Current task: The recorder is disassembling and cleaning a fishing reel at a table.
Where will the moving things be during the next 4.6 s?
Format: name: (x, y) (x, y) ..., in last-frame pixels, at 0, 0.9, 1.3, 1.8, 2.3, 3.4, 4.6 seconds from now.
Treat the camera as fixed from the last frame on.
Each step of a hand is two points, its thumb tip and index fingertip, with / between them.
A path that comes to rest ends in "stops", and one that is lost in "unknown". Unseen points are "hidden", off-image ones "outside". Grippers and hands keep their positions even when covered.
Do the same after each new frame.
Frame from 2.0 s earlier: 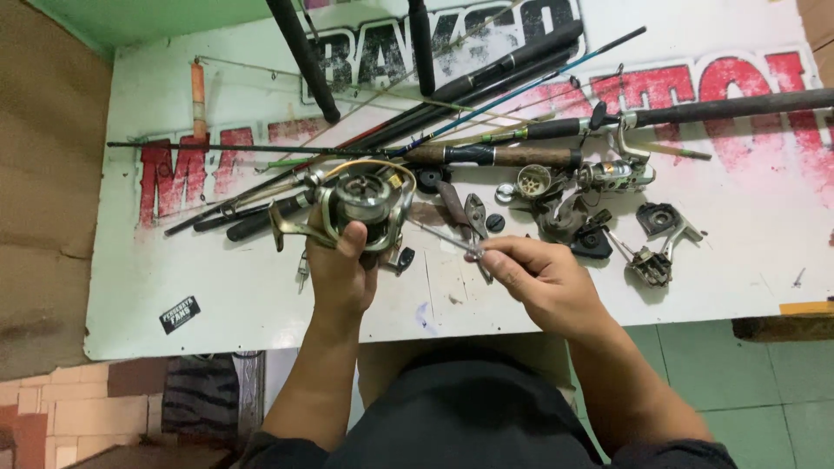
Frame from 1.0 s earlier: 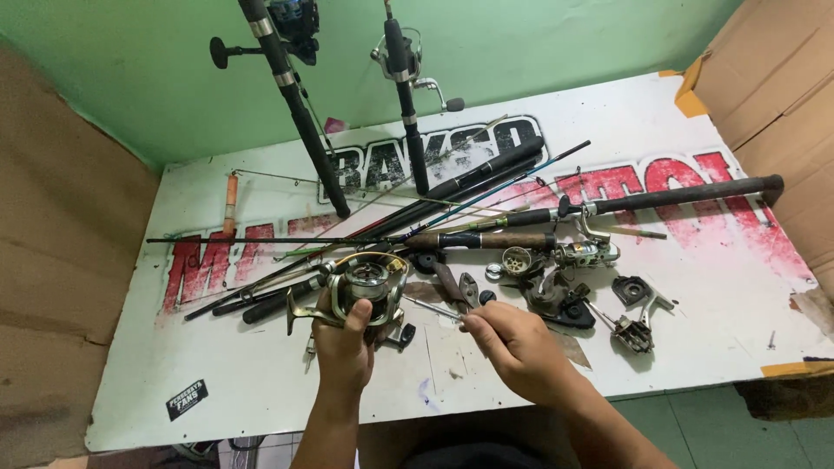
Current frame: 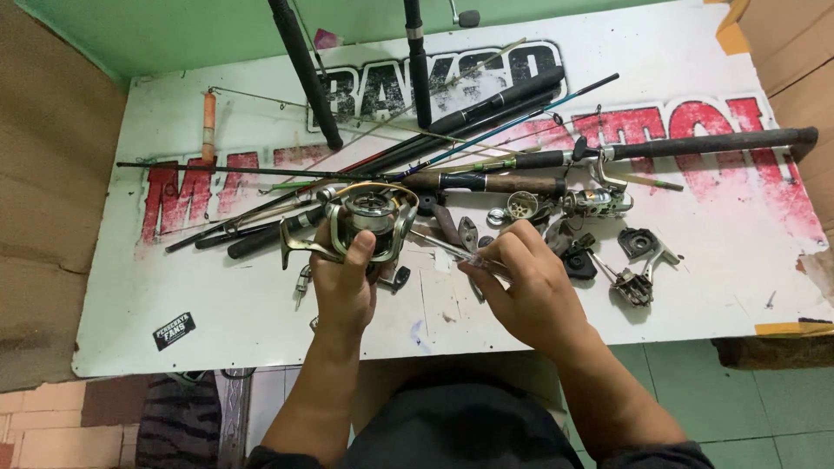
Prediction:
left hand: (367, 231)/(359, 219) (369, 236)/(360, 222) (368, 235)/(355, 218) (346, 226)/(351, 213) (348, 228)/(353, 215) (353, 221)/(354, 209) (366, 232)/(353, 204)
right hand: (464, 263)/(480, 257) (463, 263)/(470, 255) (461, 259)/(459, 255) (466, 258)/(463, 243) (460, 257)/(450, 243) (462, 255)/(446, 241) (452, 274)/(464, 245)

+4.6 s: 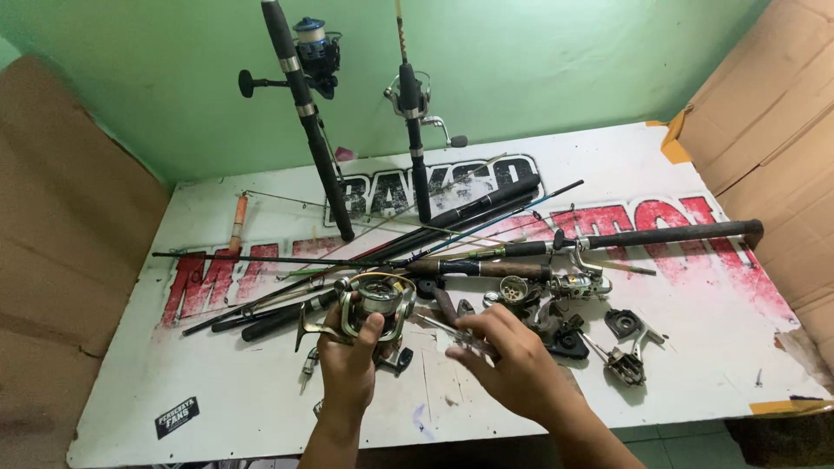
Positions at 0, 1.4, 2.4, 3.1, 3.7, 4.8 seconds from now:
silver and gold spinning reel: (377, 307) (374, 309) (373, 301) (392, 316) (368, 298) (379, 307)
thin metal screwdriver: (456, 334) (446, 327) (488, 311) (434, 324) (433, 317) (445, 320)
left hand: (376, 319)/(365, 296) (372, 319)/(369, 304) (342, 303)/(352, 294) (382, 313)/(378, 281) (369, 297)/(349, 267) (379, 315)/(371, 279)
right hand: (450, 354)/(459, 328) (460, 342)/(461, 331) (476, 324)/(476, 305) (427, 336)/(417, 316) (447, 334)/(439, 316) (461, 338)/(456, 322)

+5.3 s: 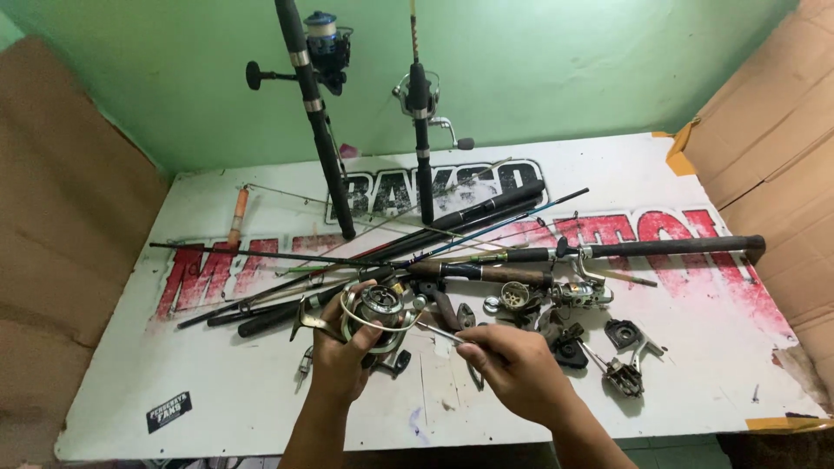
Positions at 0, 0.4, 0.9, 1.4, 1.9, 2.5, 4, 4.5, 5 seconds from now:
silver and gold spinning reel: (379, 317) (380, 315) (377, 322) (384, 325) (391, 328) (392, 328) (397, 333) stops
left hand: (378, 331)/(369, 286) (379, 327)/(372, 286) (376, 332)/(371, 292) (386, 336)/(376, 294) (393, 341)/(384, 300) (395, 340)/(386, 299) (401, 344)/(390, 302) stops

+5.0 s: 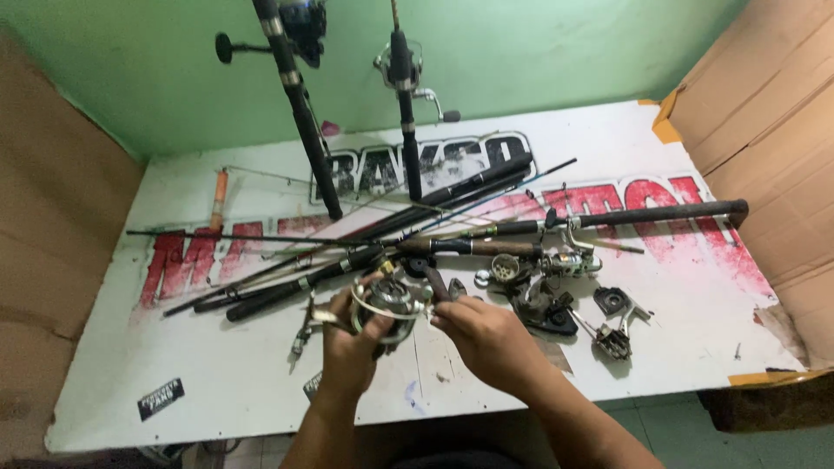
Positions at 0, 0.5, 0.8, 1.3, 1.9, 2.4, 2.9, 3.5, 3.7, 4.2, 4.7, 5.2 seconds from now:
silver and gold spinning reel: (386, 309) (369, 301) (369, 297) (370, 296) (370, 296) (380, 286) (390, 269) (376, 264) (387, 273) (422, 320) (418, 319) (414, 309)
thin metal screwdriver: (433, 310) (453, 295) (454, 309) (434, 304) (437, 306) (448, 298) (480, 296) (477, 288) (494, 279) (480, 325) (479, 324) (484, 307)
left hand: (386, 321)/(378, 280) (355, 298)/(362, 285) (348, 290)/(360, 284) (358, 294)/(362, 267) (373, 300)/(359, 273) (375, 290)/(375, 270) (392, 290)/(379, 249) (381, 275)/(374, 244) (408, 299)/(377, 252) (424, 353)/(420, 308) (409, 345)/(407, 299) (414, 334)/(408, 277)
right hand: (439, 324)/(437, 314) (466, 309)/(445, 277) (459, 324)/(464, 304) (452, 315)/(439, 302) (453, 317)/(444, 308) (461, 309)/(452, 294) (481, 315)/(465, 281) (485, 320)/(485, 283) (483, 300)/(485, 272) (449, 341)/(438, 293) (445, 343)/(435, 292) (451, 330)/(444, 296)

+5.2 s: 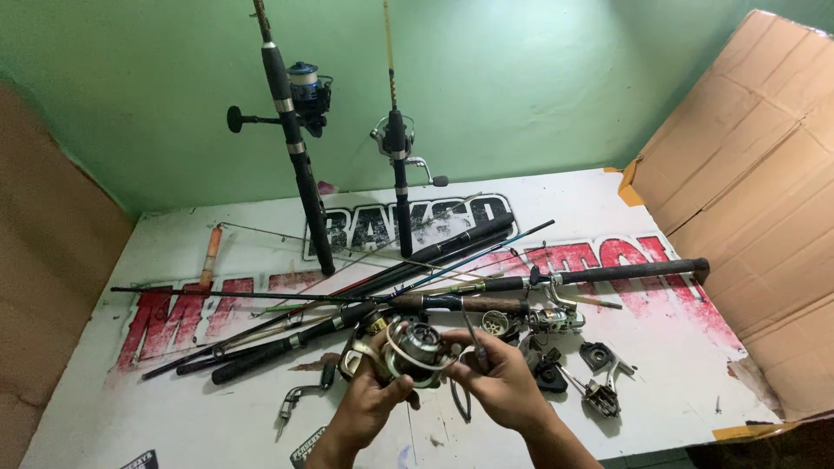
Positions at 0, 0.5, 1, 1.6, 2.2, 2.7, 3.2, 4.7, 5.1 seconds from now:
silver and gold spinning reel: (412, 352) (416, 351) (421, 358) (410, 347) (409, 335) (420, 342) (419, 355) (389, 338) (400, 344)
thin metal screwdriver: (478, 349) (478, 349) (477, 339) (474, 348) (473, 349) (471, 347) (474, 353) (479, 351) (461, 358)
left hand: (412, 377)/(404, 322) (432, 389)/(432, 354) (429, 391)/(411, 326) (422, 386)/(411, 331) (418, 373)/(380, 327) (423, 383)/(402, 330) (417, 393)/(421, 386) (408, 362)/(404, 353) (421, 375)/(408, 344)
right hand: (448, 372)/(441, 338) (451, 371)/(452, 330) (452, 354)/(443, 329) (445, 369)/(441, 329) (441, 368)/(441, 330) (442, 361)/(437, 341) (445, 374)/(443, 343) (461, 362)/(445, 364) (423, 381)/(429, 337)

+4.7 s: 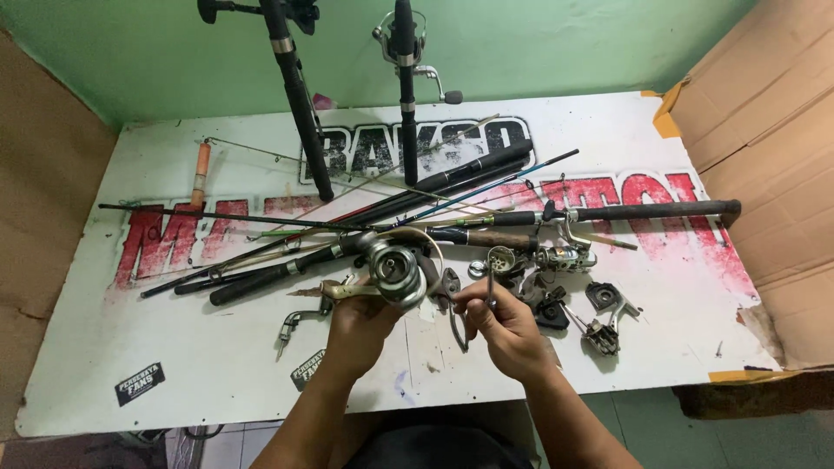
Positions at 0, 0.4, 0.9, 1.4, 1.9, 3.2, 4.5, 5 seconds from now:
silver and gold spinning reel: (394, 272) (405, 278) (412, 279) (417, 281) (393, 263) (395, 272) (420, 274) (393, 261)
thin metal screwdriver: (491, 289) (471, 296) (474, 303) (491, 280) (495, 291) (491, 291) (479, 293) (490, 295)
left hand: (413, 297)/(409, 288) (427, 310)/(413, 278) (422, 308)/(421, 277) (419, 312)/(422, 297) (400, 301)/(401, 300) (407, 306)/(406, 278) (420, 310)/(421, 300) (401, 303)/(403, 292)
right hand: (471, 300)/(453, 301) (429, 319)/(438, 274) (436, 328)/(438, 265) (461, 285)/(449, 269) (462, 304)/(455, 298) (450, 306)/(450, 284) (437, 309)/(439, 266) (447, 306)/(449, 299)

